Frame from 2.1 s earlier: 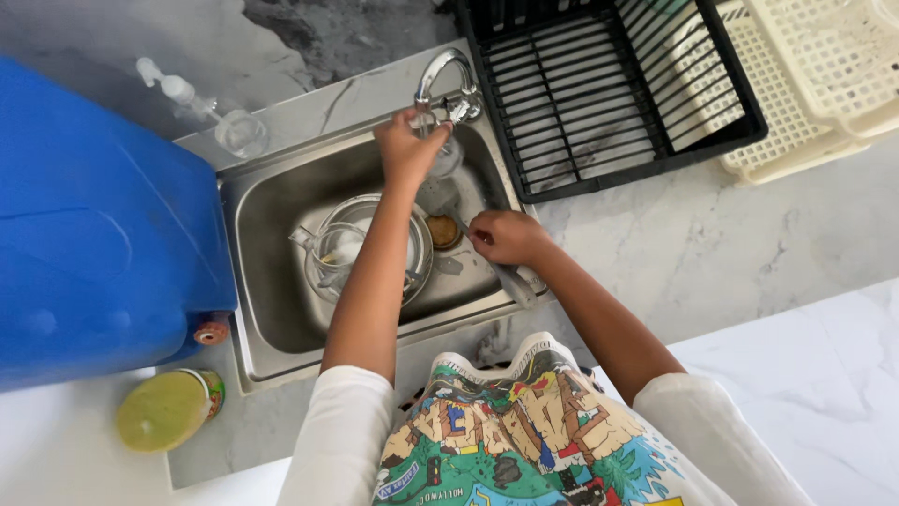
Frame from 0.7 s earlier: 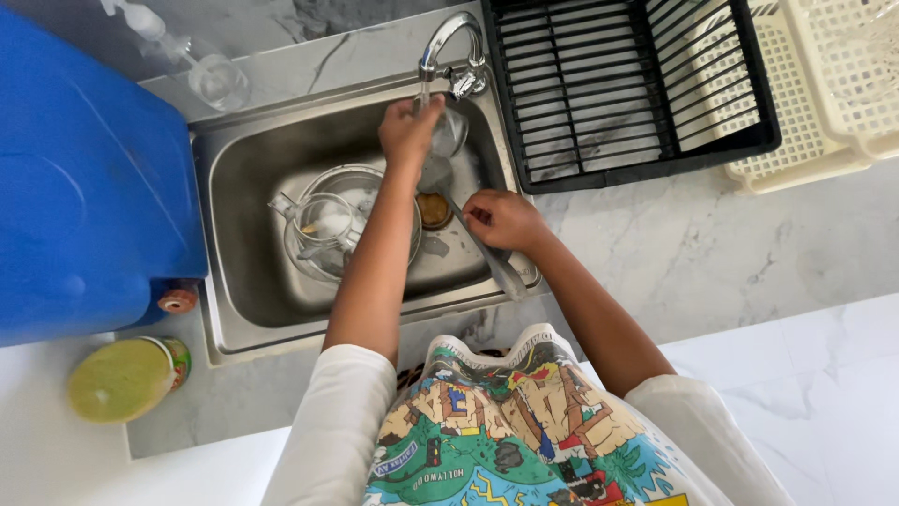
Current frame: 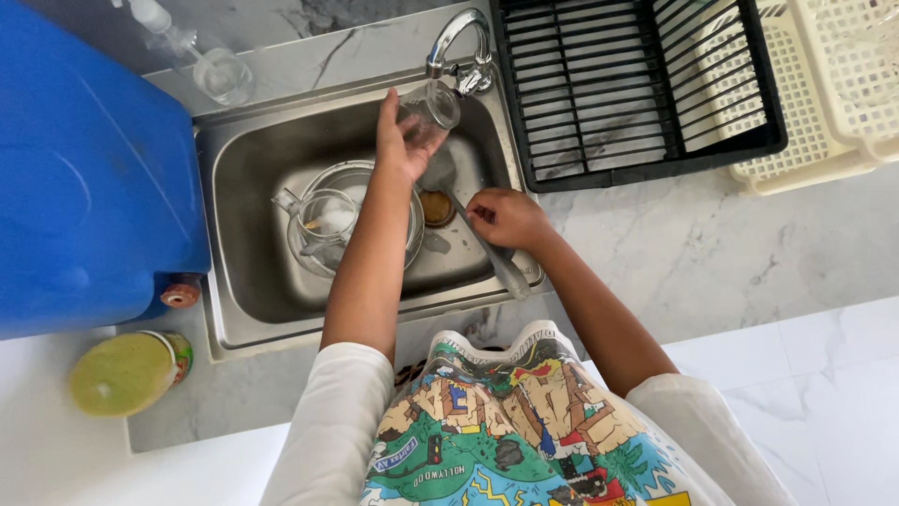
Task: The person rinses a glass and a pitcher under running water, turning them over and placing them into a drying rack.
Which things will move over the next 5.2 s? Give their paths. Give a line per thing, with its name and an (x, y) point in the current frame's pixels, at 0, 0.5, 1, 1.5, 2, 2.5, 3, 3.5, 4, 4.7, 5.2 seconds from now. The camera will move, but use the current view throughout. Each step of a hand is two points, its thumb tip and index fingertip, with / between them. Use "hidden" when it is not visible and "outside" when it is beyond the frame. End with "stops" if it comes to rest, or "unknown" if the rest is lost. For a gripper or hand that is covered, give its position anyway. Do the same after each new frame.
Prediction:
small clear drinking glass: (428, 110) (432, 113) (432, 104) (446, 122) (443, 113) (445, 111) (440, 126) (451, 125) (443, 119) (416, 128) (400, 172)
left hand: (393, 97)/(414, 116) (399, 95)/(419, 111) (402, 83)/(411, 99) (445, 95)/(435, 104) (472, 103)/(441, 72) (463, 102)/(437, 83) (441, 89)/(424, 97) (455, 94)/(435, 93) (440, 88)/(432, 94) (376, 102)/(421, 128) (359, 144)/(384, 166)
right hand: (473, 224)/(470, 221) (472, 223)/(470, 220) (472, 224)/(470, 221) (473, 223)/(471, 221) (475, 223)/(471, 220) (473, 218)/(469, 214) (424, 163)/(422, 162) (467, 113)/(446, 112) (464, 106)/(434, 109) (440, 109)/(421, 109) (427, 91)/(409, 81)

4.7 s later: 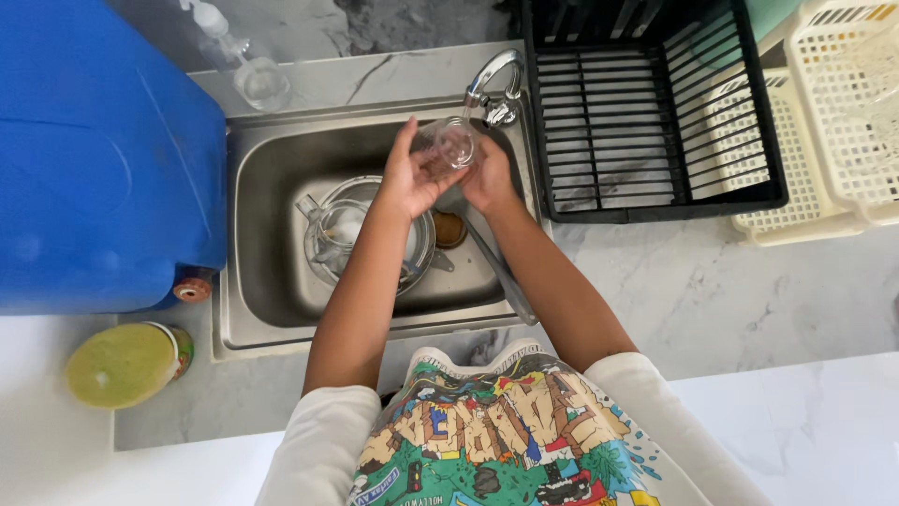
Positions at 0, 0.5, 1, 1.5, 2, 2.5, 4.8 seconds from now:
small clear drinking glass: (445, 146) (425, 186) (445, 155) (464, 158) (463, 151) (444, 167) hidden
left hand: (412, 117)/(449, 147) (392, 155)/(408, 179) (446, 91)/(450, 141) (474, 115)/(468, 129) (451, 93)/(456, 130) (396, 161)/(419, 173) (406, 302)/(402, 300)
right hand: (470, 131)/(452, 129) (462, 112)/(445, 102) (450, 116)/(439, 125) (475, 115)/(452, 132) (475, 115)/(451, 140) (416, 196)/(455, 133) unknown

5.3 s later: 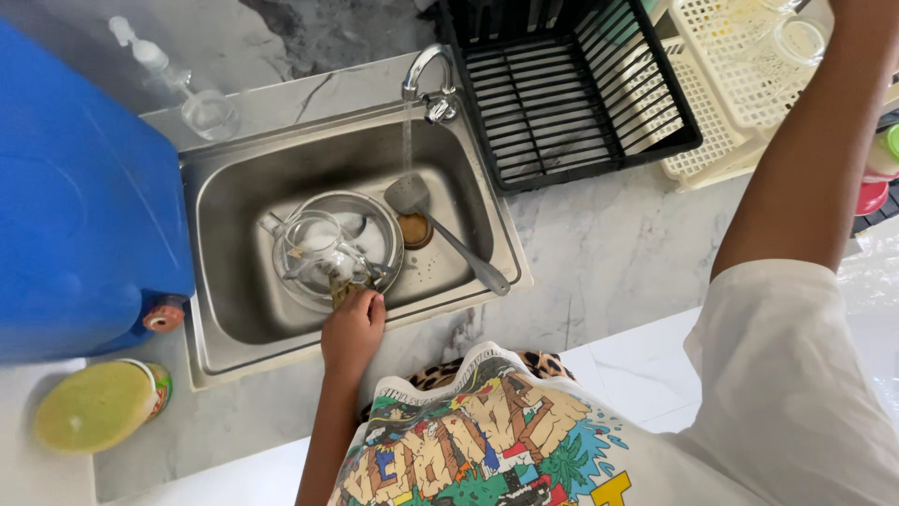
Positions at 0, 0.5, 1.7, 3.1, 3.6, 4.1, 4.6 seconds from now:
clear glass pitcher: (315, 246) (315, 246) (311, 247) (381, 188) (373, 184) (402, 167) (411, 176)
left hand: (382, 306)/(377, 306) (381, 305)/(377, 309) (341, 271)/(327, 274) (396, 144)/(378, 173) (400, 155)/(375, 162) (408, 144)/(382, 127) (427, 139)/(398, 130)

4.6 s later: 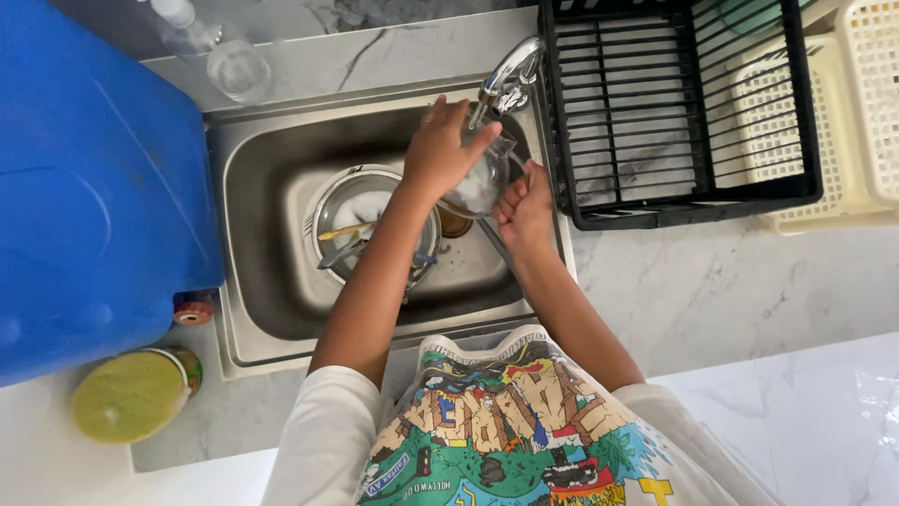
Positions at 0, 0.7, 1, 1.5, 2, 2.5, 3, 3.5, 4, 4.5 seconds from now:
clear glass pitcher: (473, 171) (474, 180) (469, 174) (463, 168) (459, 156) (461, 166) (469, 178) (445, 192) (396, 160) (465, 193)
left hand: (506, 141)/(467, 115) (511, 133)/(494, 154) (502, 163)/(465, 166) (463, 216)/(449, 187) (481, 205)/(459, 181) (494, 201)/(468, 185) (501, 190)/(468, 180) (401, 162)/(409, 195) (355, 175)/(360, 204) (484, 235)/(463, 200)
right hand: (530, 168)/(526, 201) (537, 174)/(529, 213) (528, 156)/(525, 198) (519, 162)/(514, 176) (529, 223)/(516, 220) (525, 228)/(516, 224) (532, 229)/(521, 222) stops

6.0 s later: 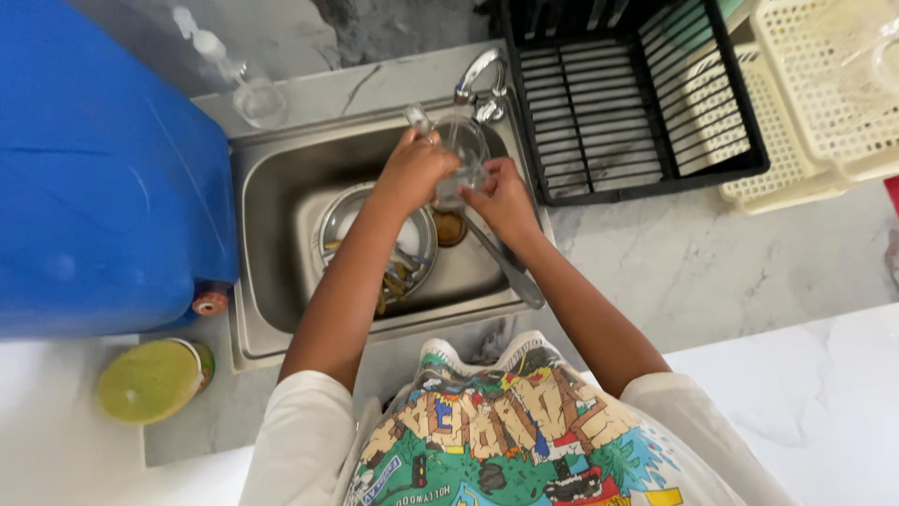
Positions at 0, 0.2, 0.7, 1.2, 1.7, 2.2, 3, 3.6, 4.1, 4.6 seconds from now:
clear glass pitcher: (452, 162) (458, 162) (447, 153) (435, 149) (438, 160) (430, 176) (438, 182) (441, 198) (449, 218) (442, 205)
left hand: (447, 204)/(447, 189) (465, 209)/(453, 177) (391, 289)/(370, 261) (385, 292)/(380, 285) (385, 292)/(381, 291) (386, 292)/(383, 293) (386, 292)/(383, 293) (387, 293)/(384, 293) (389, 292)/(386, 290) (403, 220)/(415, 220)
right hand: (455, 200)/(487, 176) (453, 188)/(481, 189) (462, 166)/(487, 178) (462, 131)/(477, 166) (449, 172)/(479, 183) (440, 188)/(471, 195) (446, 192)/(475, 199) (448, 212)/(471, 217) (456, 227)/(477, 224) (424, 254)/(425, 235)

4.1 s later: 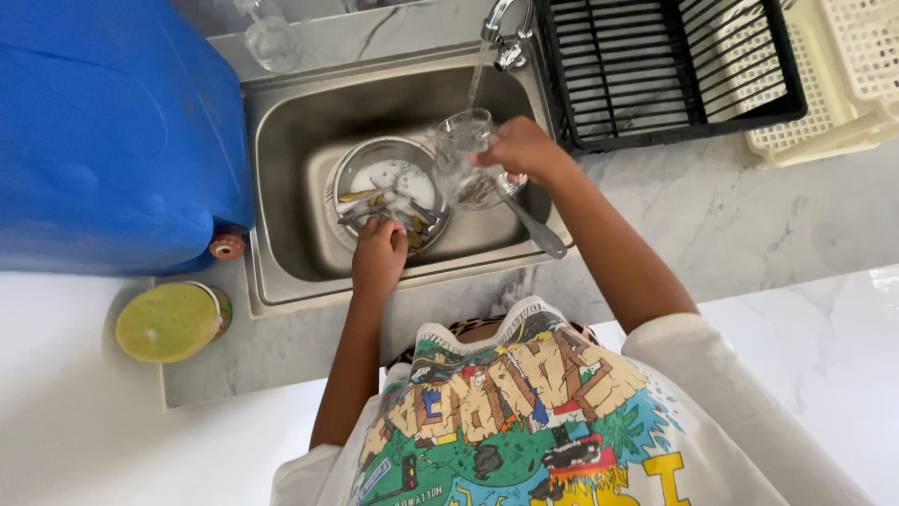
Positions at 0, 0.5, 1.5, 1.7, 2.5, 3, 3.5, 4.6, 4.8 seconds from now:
clear glass pitcher: (469, 160) (463, 142) (449, 139) (443, 148) (476, 103) (452, 86) (464, 84) (453, 117) (470, 105)
left hand: (404, 241)/(401, 239) (419, 167)/(431, 166) (422, 154)/(432, 150) (376, 162)/(383, 158) (429, 230)/(429, 229) (428, 230)/(429, 228) (435, 202)/(435, 201) (394, 130)/(424, 141) (388, 136)/(418, 146)
right hand: (476, 170)/(498, 167) (444, 194)/(445, 175) (434, 190)/(442, 177) (460, 173)/(486, 167) (486, 113)/(512, 128) (478, 87)/(493, 107) (488, 93)/(502, 112) (485, 111)/(499, 131) (493, 108)/(503, 127)

